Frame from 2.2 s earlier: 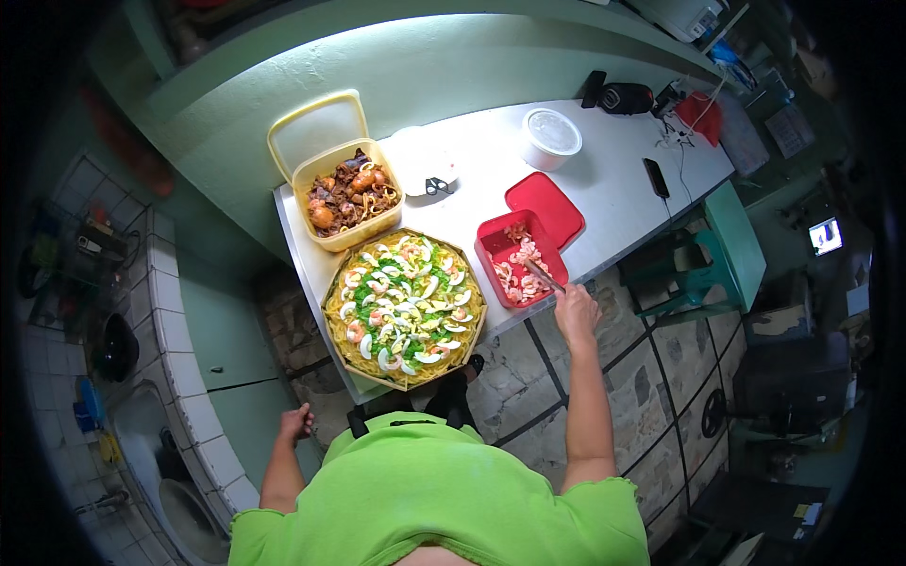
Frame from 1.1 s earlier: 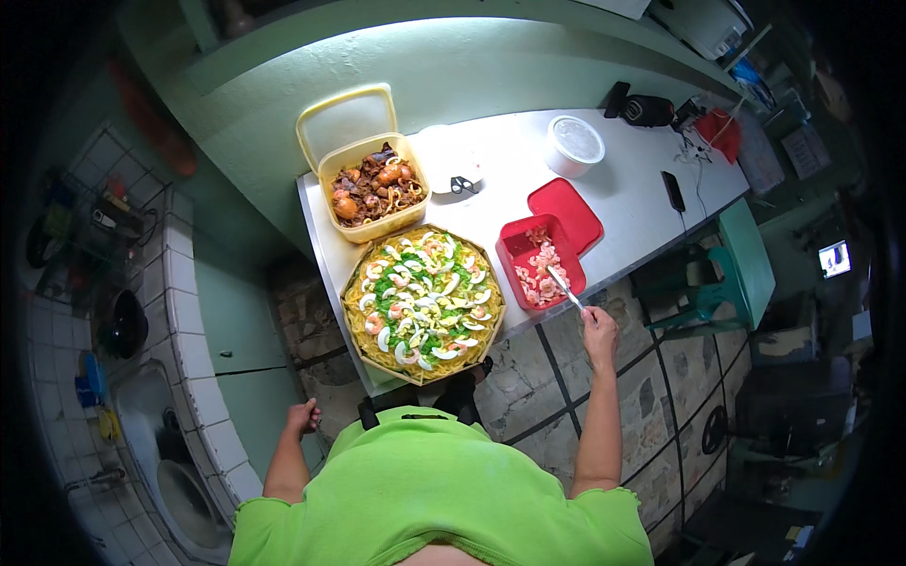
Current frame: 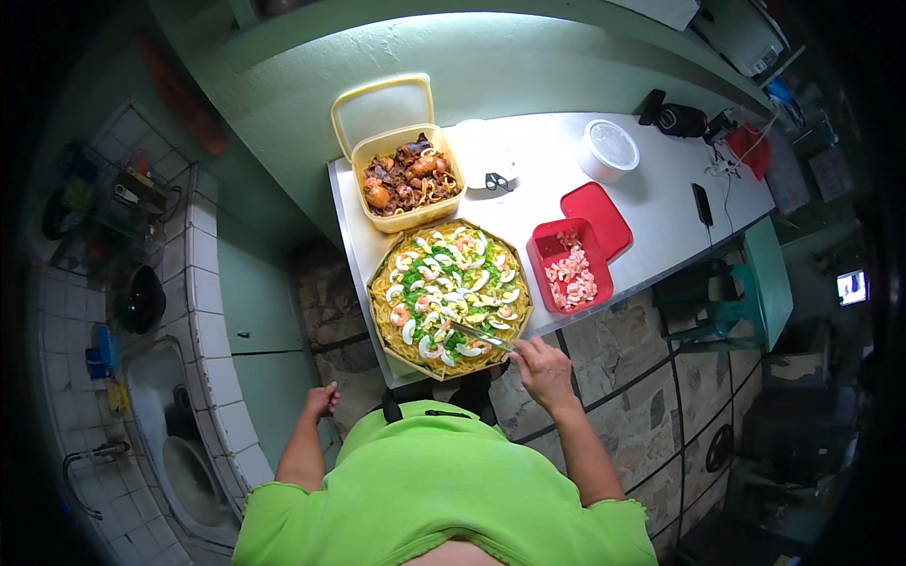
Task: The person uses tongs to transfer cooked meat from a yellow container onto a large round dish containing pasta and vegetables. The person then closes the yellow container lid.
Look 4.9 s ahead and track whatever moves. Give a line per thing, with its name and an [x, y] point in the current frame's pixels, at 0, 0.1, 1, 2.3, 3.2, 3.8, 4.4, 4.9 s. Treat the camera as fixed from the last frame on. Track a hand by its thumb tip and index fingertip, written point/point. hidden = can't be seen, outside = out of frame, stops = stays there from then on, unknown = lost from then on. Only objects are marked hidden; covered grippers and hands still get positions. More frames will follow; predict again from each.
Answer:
metal tongs: [483, 335] [483, 336] [592, 288] [595, 297] [515, 301] [608, 282] [596, 282] [568, 299]
right hand: [514, 354]/[518, 343] [511, 355]/[515, 344] [609, 304]/[612, 301] [615, 307]/[619, 308] [541, 319]/[544, 316] [624, 292]/[627, 296] [612, 295]/[619, 294] [580, 319]/[582, 306]

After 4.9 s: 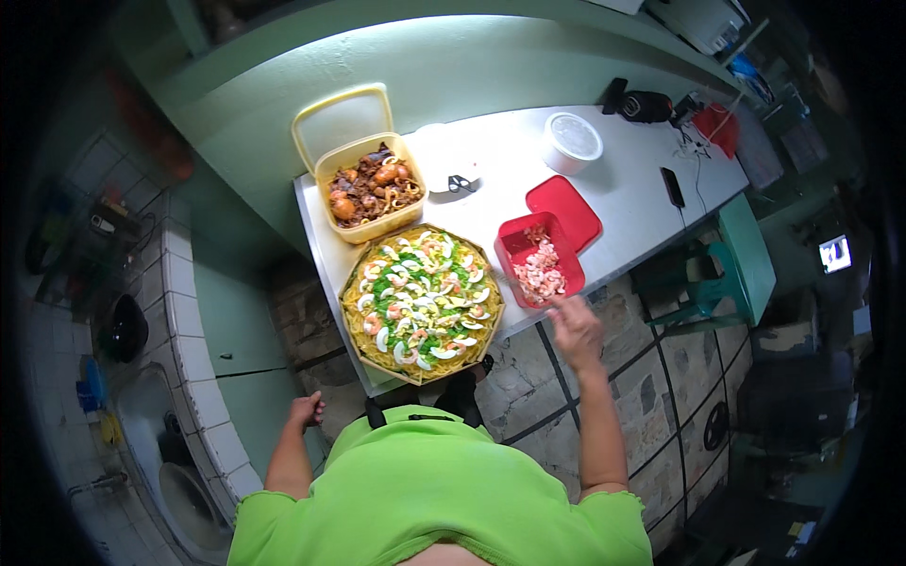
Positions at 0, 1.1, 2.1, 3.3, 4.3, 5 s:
metal tongs: [538, 294] [578, 281] [571, 283] [507, 307] [574, 281] [560, 280]
right hand: [552, 312]/[553, 300] [597, 292]/[602, 291] [590, 282]/[592, 282] [544, 320]/[542, 315] [590, 291]/[596, 292] [583, 278]/[586, 280]

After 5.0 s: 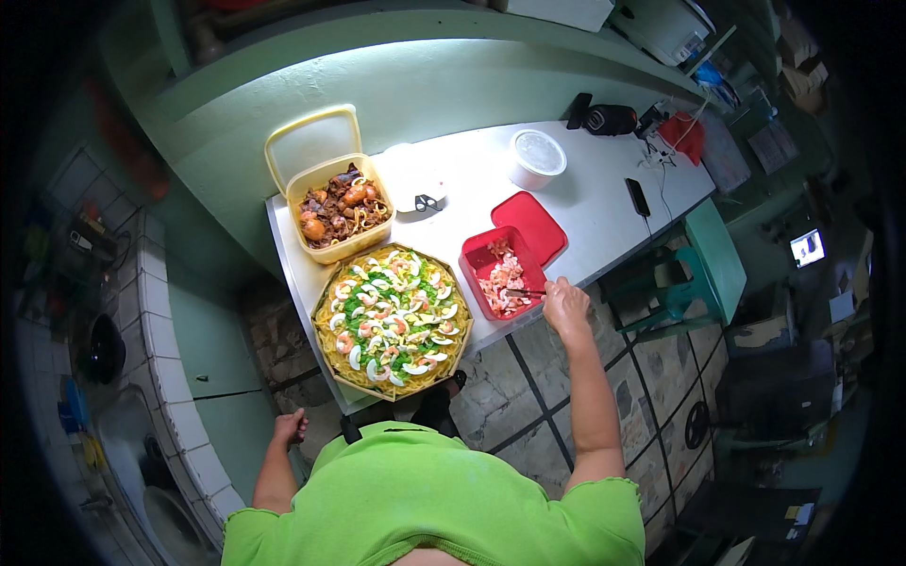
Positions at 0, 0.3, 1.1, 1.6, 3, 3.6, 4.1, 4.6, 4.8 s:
metal tongs: [527, 293] [534, 296] [537, 294] [517, 297] [510, 273] [534, 296] [435, 283] [422, 264] [519, 242]
left hand: [302, 409]/[304, 423] [301, 409]/[303, 422] [298, 411]/[301, 426] [300, 411]/[304, 425] [296, 412]/[299, 425] [297, 412]/[300, 427] [307, 408]/[310, 423] [299, 425]/[304, 439] [295, 426]/[299, 439]
right hand: [549, 290]/[553, 292] [552, 293]/[557, 296] [560, 300]/[568, 303] [549, 311]/[551, 311] [539, 289]/[539, 291] [554, 292]/[559, 292] [469, 290]/[469, 289] [455, 276]/[456, 276] [546, 263]/[546, 266]

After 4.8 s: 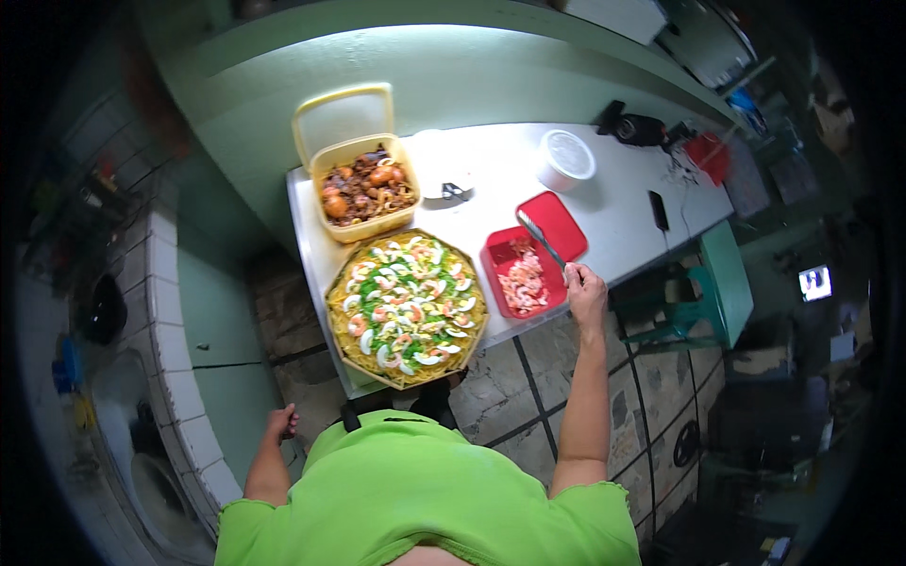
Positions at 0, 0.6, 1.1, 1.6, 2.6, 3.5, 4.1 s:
metal tongs: [544, 242] [542, 286] [497, 279] [490, 288] [560, 295] [419, 346] [421, 361]
left hand: [293, 404]/[296, 418] [298, 385]/[299, 399] [307, 398]/[309, 412] [299, 402]/[302, 417] [295, 392]/[296, 407] [309, 398]/[312, 411] [301, 404]/[304, 417]
right hand: [569, 267]/[567, 269] [562, 297]/[568, 302] [527, 294]/[528, 292] [515, 299]/[521, 300] [581, 305]/[586, 307] [452, 363]/[451, 350] [457, 382]/[457, 369]

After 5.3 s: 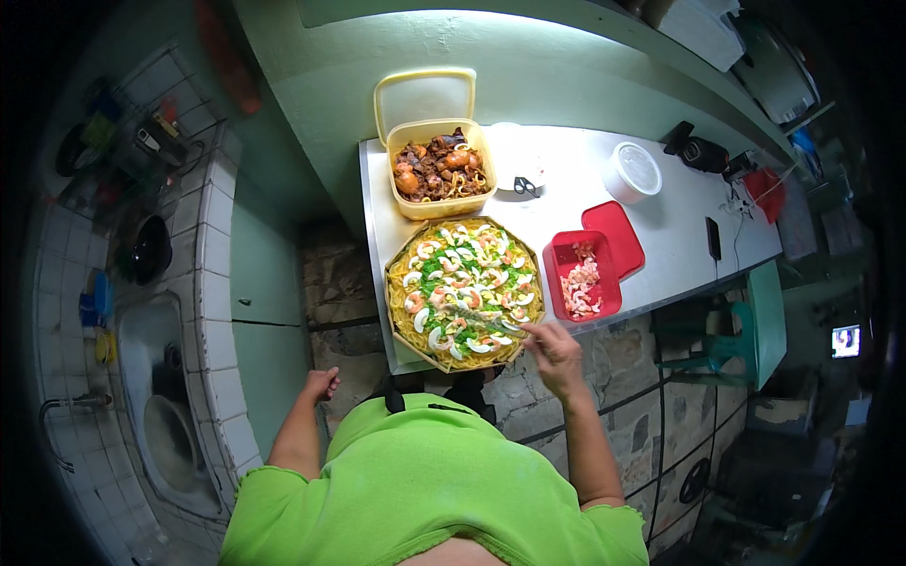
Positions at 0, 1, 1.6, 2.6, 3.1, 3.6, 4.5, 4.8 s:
metal tongs: [486, 320] [605, 305] [499, 299] [456, 310] [468, 316] [457, 286] [617, 270] [608, 299]
right hand: [527, 341]/[528, 328] [616, 316]/[621, 316] [534, 318]/[534, 311] [490, 325]/[492, 320] [502, 330]/[505, 326] [488, 301]/[491, 296] [633, 297]/[636, 294] [622, 317]/[625, 317]

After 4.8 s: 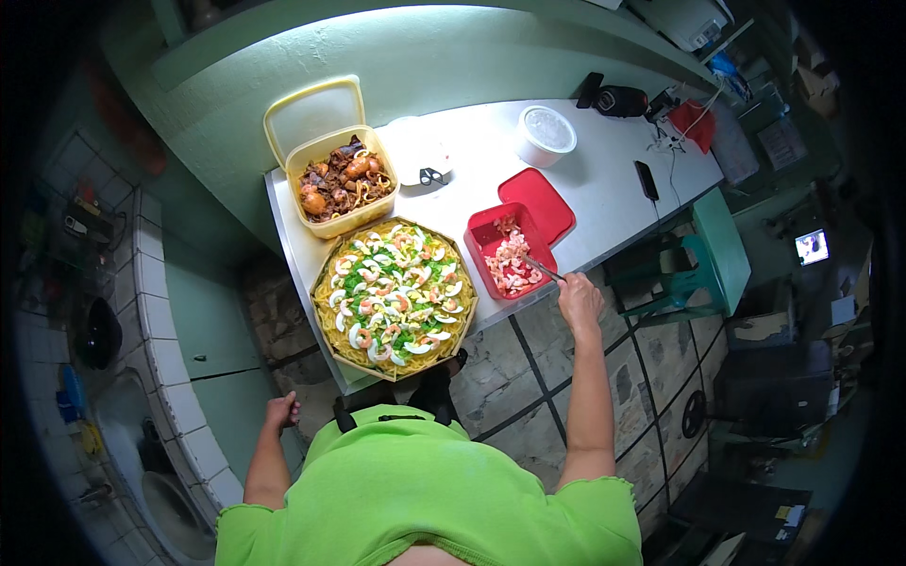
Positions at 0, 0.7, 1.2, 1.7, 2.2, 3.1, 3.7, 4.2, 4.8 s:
metal tongs: [542, 267] [537, 261] [542, 262] [425, 269] [419, 261] [529, 220] [548, 268] [474, 328] [502, 295]
left hand: [293, 392]/[296, 406] [294, 395]/[296, 410] [297, 394]/[301, 408] [303, 397]/[307, 411] [300, 409]/[304, 423] [297, 402]/[301, 415] [297, 389]/[300, 403] [296, 403]/[300, 418] [297, 401]/[300, 415]
right hand: [561, 282]/[565, 281] [554, 272]/[561, 275] [569, 283]/[570, 280] [459, 281]/[459, 281] [449, 274]/[450, 273] [555, 242]/[557, 241] [568, 279]/[574, 284] [513, 343]/[511, 338] [534, 321]/[531, 314]

